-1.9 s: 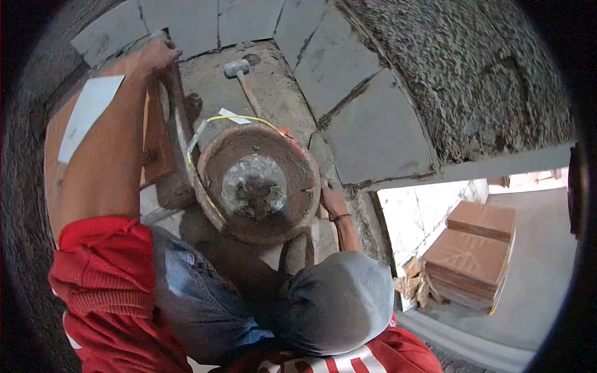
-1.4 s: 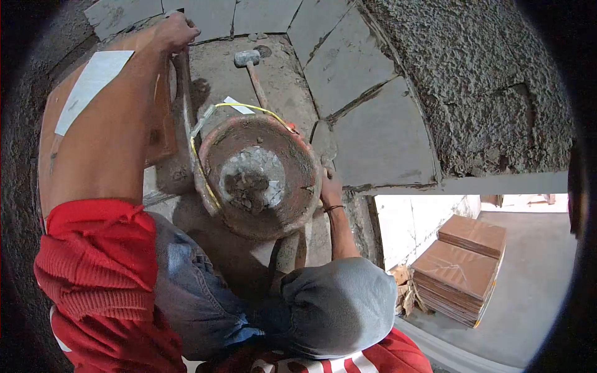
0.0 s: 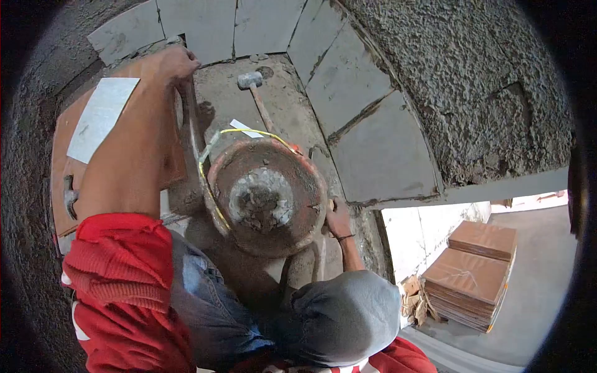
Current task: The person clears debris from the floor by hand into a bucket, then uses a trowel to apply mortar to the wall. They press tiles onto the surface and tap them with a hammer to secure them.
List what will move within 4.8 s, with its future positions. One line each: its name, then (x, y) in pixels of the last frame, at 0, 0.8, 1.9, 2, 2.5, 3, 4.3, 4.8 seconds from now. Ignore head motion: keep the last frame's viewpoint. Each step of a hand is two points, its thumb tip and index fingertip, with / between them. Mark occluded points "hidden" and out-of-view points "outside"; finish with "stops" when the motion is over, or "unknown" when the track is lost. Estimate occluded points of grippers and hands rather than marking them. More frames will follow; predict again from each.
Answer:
pointed steel trowel with wooden handle: (326, 179) (305, 98) (300, 90) (301, 94) (349, 152) (309, 232) (326, 252) (322, 229)
left hand: (199, 63)/(192, 62) (215, 61)/(211, 61) (221, 56)/(217, 59) (224, 57)/(219, 59) (227, 57)/(222, 57) (260, 164)/(270, 141) (260, 165)/(264, 143) (266, 133)/(252, 121)
right hand: (326, 201)/(329, 200) (298, 120)/(304, 115) (297, 110)/(304, 107) (298, 114)/(307, 112) (344, 190)/(354, 179) (335, 266)/(338, 248) (372, 263)/(365, 250) (343, 268)/(346, 255)

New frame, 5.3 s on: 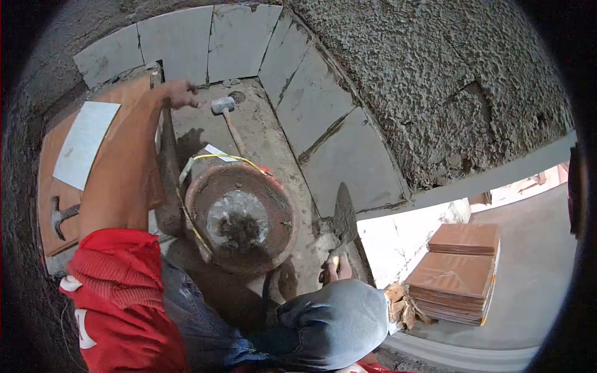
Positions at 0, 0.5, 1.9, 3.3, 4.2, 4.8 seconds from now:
pointed steel trowel with wooden handle: (343, 224) (334, 177) (308, 131) (190, 97) (206, 87) (235, 87)
left hand: (197, 110)/(193, 94) (189, 112)/(186, 97) (225, 123)/(228, 108) (148, 87)/(135, 79) stops
right hand: (329, 261)/(330, 260) (318, 217)/(326, 220) (320, 181)/(332, 166) (209, 103)/(210, 101) (221, 95)/(220, 94) (248, 101)/(252, 93)

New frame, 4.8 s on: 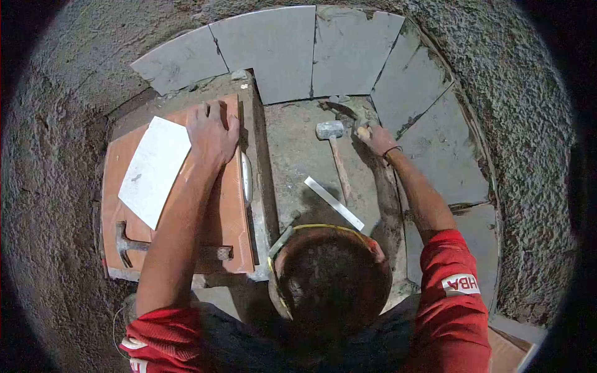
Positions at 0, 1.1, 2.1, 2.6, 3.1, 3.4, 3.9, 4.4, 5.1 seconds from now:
pointed steel trowel with wooden handle: (346, 114) (367, 300) (325, 81) (312, 92) (313, 93) (311, 93) (326, 94) (364, 115) (382, 155)
right hand: (361, 136)/(366, 125) (409, 334)/(413, 323) (346, 95)/(354, 96) (332, 101)/(334, 97) (331, 101)/(332, 96) (330, 98)/(329, 92) (346, 101)/(350, 99) (365, 122)/(372, 128) (381, 178)/(391, 178)

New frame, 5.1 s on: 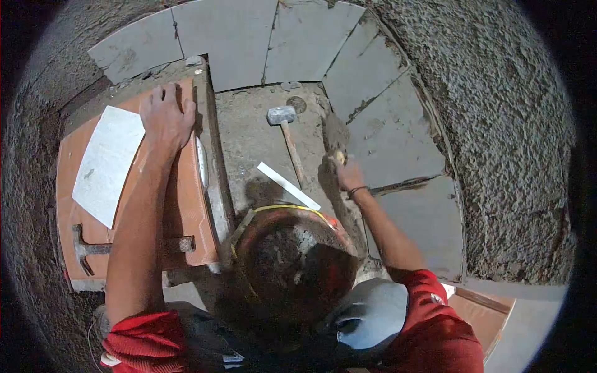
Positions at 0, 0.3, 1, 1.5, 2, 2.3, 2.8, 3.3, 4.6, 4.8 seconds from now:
pointed steel trowel with wooden handle: (336, 137) (347, 177) (361, 199) (360, 222) (390, 222) (401, 208) (397, 111) (420, 174) (380, 297) (376, 299)
left hand: (186, 100)/(173, 85) (187, 100)/(174, 85) (189, 99)/(175, 85) (192, 102)/(177, 92) (204, 101)/(181, 83) (198, 100)/(176, 80) (192, 109)/(179, 86) (188, 111)/(177, 86) (187, 108)/(181, 84) (185, 106)/(179, 81)
right hand: (335, 159)/(345, 159) (342, 208)/(351, 200) (359, 231)/(369, 224) (352, 248)/(357, 245) (380, 256)/(384, 253) (389, 242)/(393, 234) (377, 136)/(379, 137) (393, 207)/(397, 201) (370, 322)/(364, 323) (367, 323)/(362, 325)

